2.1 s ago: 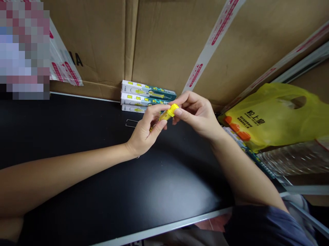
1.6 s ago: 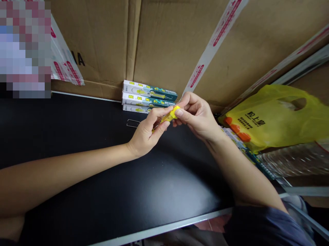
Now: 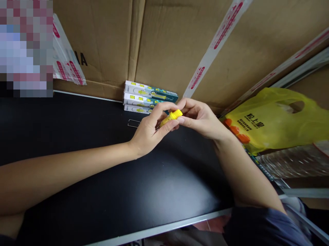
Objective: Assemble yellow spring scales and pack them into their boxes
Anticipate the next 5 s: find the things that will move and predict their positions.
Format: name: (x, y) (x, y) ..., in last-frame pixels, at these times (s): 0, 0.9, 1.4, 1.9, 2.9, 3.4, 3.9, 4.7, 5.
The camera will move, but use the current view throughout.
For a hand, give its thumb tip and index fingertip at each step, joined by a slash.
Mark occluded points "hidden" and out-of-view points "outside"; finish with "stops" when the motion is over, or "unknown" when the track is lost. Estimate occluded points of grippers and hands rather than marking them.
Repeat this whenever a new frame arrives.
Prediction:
yellow spring scale: (164, 122) (165, 124) (164, 121) (164, 122) (166, 123) (150, 118) (150, 117) (151, 140) (145, 161)
U-shaped metal wire handle: (134, 124) (134, 124) (134, 124) (134, 124) (134, 124) hidden hidden hidden (168, 143)
left hand: (178, 124)/(180, 110) (177, 128)/(175, 120) (172, 127)/(169, 119) (171, 129)/(167, 122) (177, 124)/(172, 125) (166, 103)/(163, 108) (165, 103)/(161, 109) (175, 128)/(168, 132) (168, 144)/(161, 146)
right hand: (179, 122)/(178, 117) (180, 127)/(186, 117) (176, 125)/(178, 113) (174, 122)/(178, 118) (181, 123)/(176, 115) (175, 112)/(169, 103) (148, 136)/(147, 134) (168, 137)/(165, 133) (170, 145)/(170, 146)

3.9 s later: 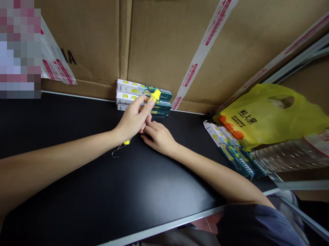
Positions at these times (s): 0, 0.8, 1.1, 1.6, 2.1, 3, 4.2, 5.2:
yellow spring scale: (142, 116) (145, 139) (139, 161) (139, 157) (139, 158) (135, 163) (135, 161) (132, 162)
U-shaped metal wire handle: hidden hidden (162, 142) (161, 144) (167, 143) (166, 146) (168, 135) (166, 135)
left hand: (156, 101)/(153, 108) (168, 127)/(162, 131) (161, 143)/(154, 145) (157, 138)/(154, 142) (158, 141)/(155, 145) (157, 140)/(151, 147) (156, 136)/(152, 150) (153, 136)/(143, 159)
right hand: (142, 135)/(141, 133) (163, 135)/(160, 132) (165, 144)/(165, 145) (166, 144)/(166, 145) (167, 140)/(163, 138) (159, 148)/(159, 140) (158, 143)/(163, 146) (165, 140)/(165, 149)

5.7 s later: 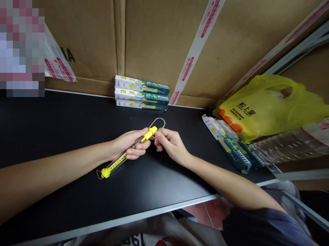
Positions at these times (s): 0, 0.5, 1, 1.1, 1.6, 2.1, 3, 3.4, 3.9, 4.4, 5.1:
yellow spring scale: (131, 151) (131, 150) (140, 158) (139, 157) (139, 153) (165, 127) (176, 124) (173, 127) (178, 124) (177, 125) (162, 124)
U-shaped metal wire handle: (158, 124) (159, 125) (166, 140) (164, 139) (169, 129) (174, 120) (186, 118) (182, 120) (189, 117) (188, 118) (171, 119)
left hand: (149, 129)/(147, 143) (149, 128)/(145, 144) (160, 144)/(158, 142) (159, 145)/(156, 140) (157, 140)/(150, 135) (157, 137)/(159, 141) (160, 154)/(162, 142) (158, 153)/(161, 140) (159, 153)/(161, 139) (158, 154)/(162, 140) (150, 134)/(153, 137)
right hand: (155, 132)/(157, 145) (155, 133)/(155, 146) (165, 126)/(168, 135) (162, 131)/(167, 136) (155, 139)/(155, 139) (181, 110)/(174, 111) (195, 99)/(182, 111) (189, 105)/(175, 110) (200, 98)/(188, 106) (197, 100)/(185, 107) (198, 102)/(172, 107)

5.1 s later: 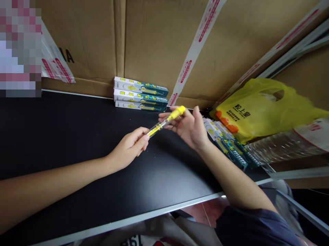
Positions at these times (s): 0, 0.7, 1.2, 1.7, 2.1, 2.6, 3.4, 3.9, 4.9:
yellow spring scale: (161, 126) (154, 121) (154, 122) (146, 122) (148, 128) (139, 135) (139, 139) (144, 150) (134, 138)
U-shaped metal wire handle: (170, 120) (164, 115) (163, 114) (160, 122) (160, 125) (151, 136) (153, 137) (158, 155) (151, 138)
long white and teal scale box: (224, 143) (211, 137) (188, 137) (184, 141) (184, 141) (184, 141) (186, 143) (187, 145) (188, 142)
left hand: (149, 135)/(152, 138) (146, 132)/(148, 135) (146, 132)/(147, 133) (137, 123)/(136, 128) (142, 131)/(144, 124) (146, 140)/(150, 130) (148, 139)/(148, 134) (149, 155)/(152, 148) (146, 139)/(144, 141)
right hand: (196, 104)/(170, 109) (195, 128)/(198, 124) (162, 134)/(166, 122) (173, 124)/(171, 114) (166, 130)/(167, 124) (158, 141)/(156, 130) (156, 136)/(157, 136) (154, 149)/(153, 138) (163, 141)/(156, 124)

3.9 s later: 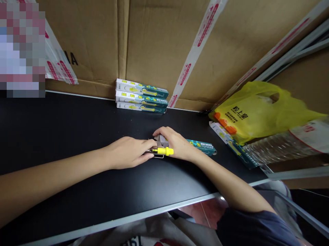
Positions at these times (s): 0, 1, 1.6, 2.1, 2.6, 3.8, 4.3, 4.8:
yellow spring scale: (145, 150) (136, 138) (135, 144) (134, 146) (142, 149) (155, 140) (162, 134) (167, 130)
U-shaped metal wire handle: (159, 154) (152, 138) (149, 146) (149, 149) hidden hidden hidden hidden
long white and teal scale box: (187, 145) (188, 142) (191, 147) (190, 146) (181, 151) (191, 143) (195, 140) (198, 138)
left hand: (150, 154)/(153, 148) (148, 139)/(145, 141) (147, 146)/(145, 139) (150, 148)/(143, 145) (152, 152)/(152, 136) (153, 137)/(148, 131) (146, 124)/(146, 122) (142, 121)/(140, 128)
right hand: (155, 149)/(154, 138) (164, 141)/(157, 125) (161, 149)/(151, 132) (159, 153)/(149, 136) (150, 171)/(143, 139) (158, 150)/(161, 141) (163, 143)/(166, 134) (167, 139)/(170, 131)

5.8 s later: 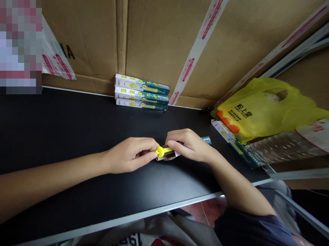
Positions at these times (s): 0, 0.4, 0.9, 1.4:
yellow spring scale: (166, 150) (163, 154) (158, 155) (150, 139)
long white and teal scale box: (189, 146) (188, 144) (183, 148) (180, 142)
left hand: (157, 155)/(148, 161) (153, 157)/(150, 160) (153, 156)/(148, 158) (144, 141)/(143, 141)
right hand: (166, 144)/(171, 152) (164, 140)/(170, 150) (153, 143)/(158, 147) (163, 150)/(160, 140)

